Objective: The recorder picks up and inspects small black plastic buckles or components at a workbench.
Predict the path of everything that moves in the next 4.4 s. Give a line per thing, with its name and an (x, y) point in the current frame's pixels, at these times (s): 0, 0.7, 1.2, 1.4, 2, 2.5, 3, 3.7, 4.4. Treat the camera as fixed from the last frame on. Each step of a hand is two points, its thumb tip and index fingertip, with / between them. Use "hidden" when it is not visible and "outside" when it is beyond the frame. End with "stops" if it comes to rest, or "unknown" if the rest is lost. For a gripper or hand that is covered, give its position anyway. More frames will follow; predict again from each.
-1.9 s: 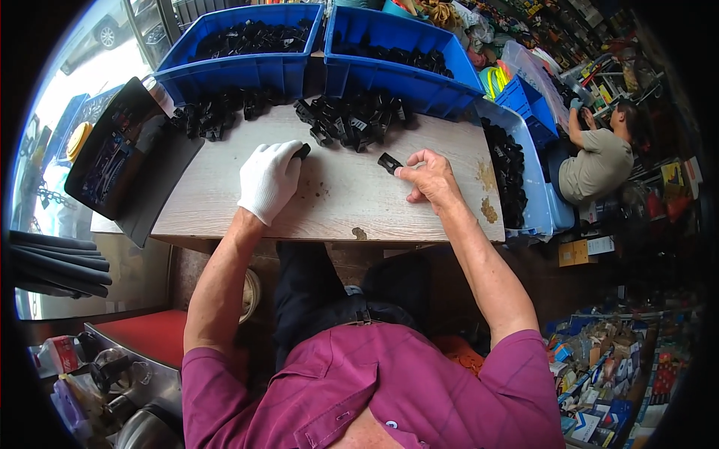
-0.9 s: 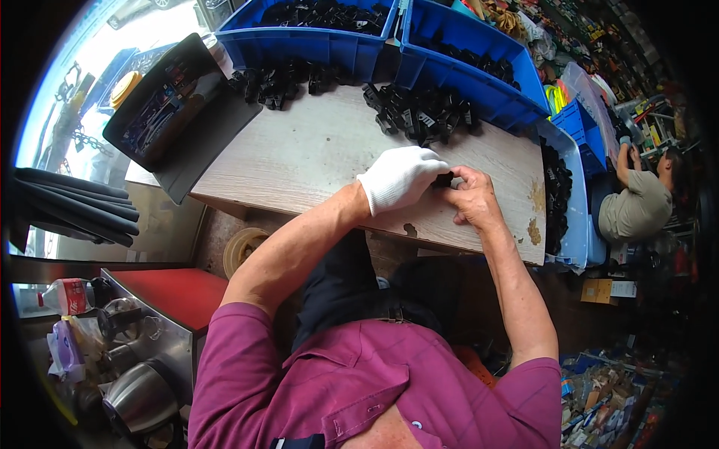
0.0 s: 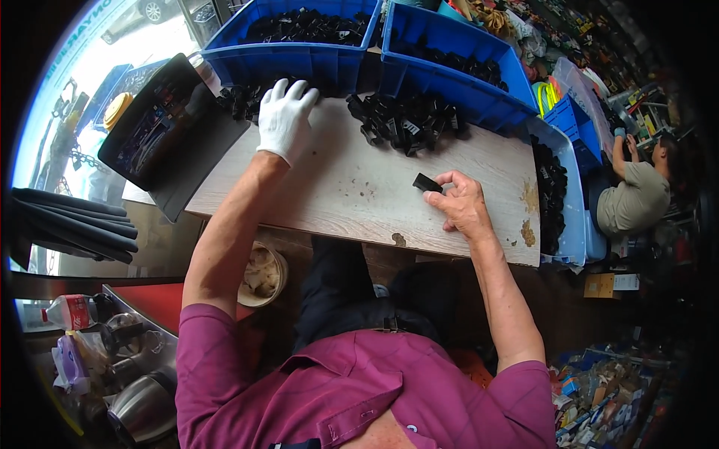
black plastic buckle housing: (428, 184) (445, 179) hidden hidden hidden hidden hidden hidden hidden
small black plastic buckle insert: hidden (329, 130) (369, 154) (372, 158) stops
black plastic buckle housing: hidden hidden hidden hidden (462, 131) (463, 130) (471, 144) (467, 169) (456, 169)
left hand: (302, 111)/(318, 92) (319, 134)/(327, 123) (354, 164)/(365, 151) (359, 164)/(370, 151) (360, 165)/(369, 151) stops
right hand: (427, 196)/(435, 186) (447, 183)/(452, 180) (479, 141)/(490, 142) (459, 139)/(471, 138) (456, 135)/(468, 129) (458, 133)/(470, 129) (473, 147)/(471, 152) (470, 164)/(472, 166) (452, 175)/(461, 163)

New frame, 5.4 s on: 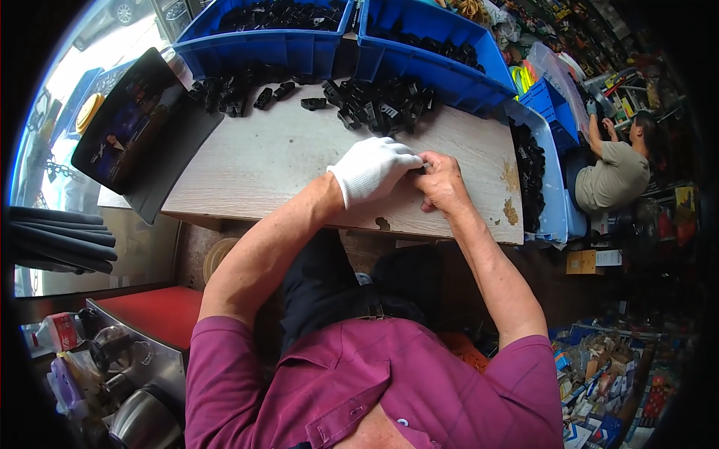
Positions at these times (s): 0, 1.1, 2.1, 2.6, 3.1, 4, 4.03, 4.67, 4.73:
small black plastic buckle insert: (313, 103) (313, 108) (324, 117) (325, 119) (320, 122) (324, 122) (322, 121) (340, 145) (358, 153)
black plastic buckle housing: hidden hidden (422, 111) (434, 124) (424, 155) (423, 143) (423, 143) (415, 159) (407, 169)
black plastic buckle housing: hidden hidden hidden (422, 131) (406, 137) (375, 151) stops
left hand: (402, 175)/(417, 165) (321, 118)/(312, 112) (318, 121)/(319, 114) (321, 125)/(322, 113) (409, 167)/(420, 141) (329, 134)/(331, 116) (323, 129)/(325, 110) (335, 155)/(337, 136) (349, 164)/(354, 143)
right hand: (411, 178)/(406, 166) (414, 165)/(420, 161) (413, 110)/(417, 117) (435, 123)/(438, 131) (422, 143)/(423, 160) (421, 151)/(434, 142) (421, 151)/(434, 140) (415, 170)/(420, 162) (409, 180)/(413, 170)

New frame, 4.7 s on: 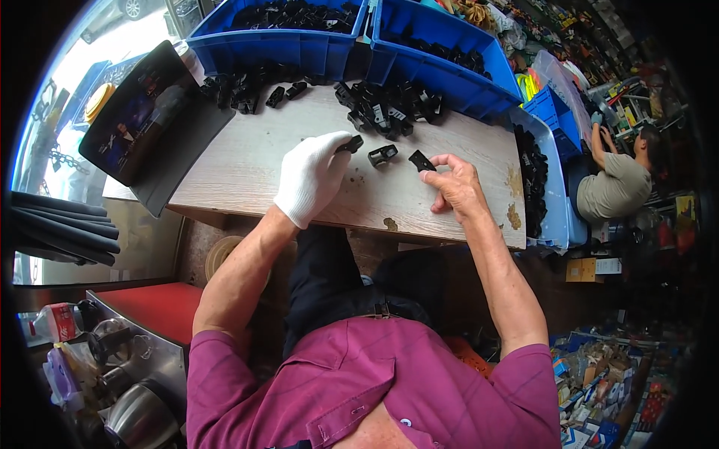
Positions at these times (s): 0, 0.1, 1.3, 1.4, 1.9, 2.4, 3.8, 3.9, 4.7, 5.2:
small black plastic buckle insert: (351, 145) (368, 154) hidden hidden hidden hidden hidden hidden hidden hidden
black plastic buckle housing: (422, 162) (414, 172) (407, 185) (409, 183) hidden hidden hidden hidden hidden hidden
black plastic buckle housing: (382, 155) (382, 155) (382, 155) (382, 155) (382, 155) (382, 155) (397, 157) stops
small black plastic buckle insert: (295, 89) (295, 89) (295, 89) (295, 89) (311, 93) (304, 95) hidden hidden hidden hidden
left hand: (346, 155)/(349, 136) (360, 164)/(365, 144) (382, 194)/(398, 172) (362, 150)/(373, 128) (301, 101)/(300, 91) (299, 94)/(294, 91) (381, 158)/(392, 150) (383, 159)/(394, 151) (378, 160)/(391, 152) (377, 165)/(392, 156)
right hand: (422, 173)/(427, 165) (417, 182)/(420, 173) (404, 195)/(406, 184) (409, 193)/(414, 184) (535, 136)/(537, 142) (409, 159)/(413, 142) (399, 167)/(389, 153) (400, 167)/(389, 154) (388, 169)/(386, 157) (386, 168)/(383, 156)

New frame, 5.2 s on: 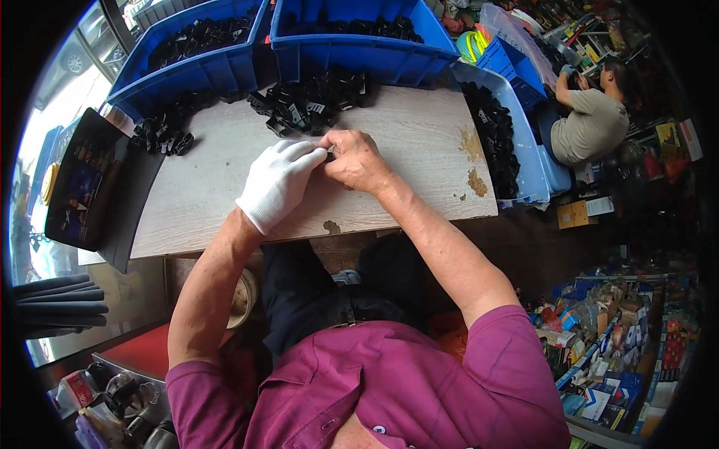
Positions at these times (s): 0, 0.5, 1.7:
left hand: (309, 167)/(322, 153) (300, 166)/(310, 142) (197, 138)/(194, 123)
right hand: (324, 166)/(320, 154) (326, 164)/(331, 152) (409, 134)/(411, 133)

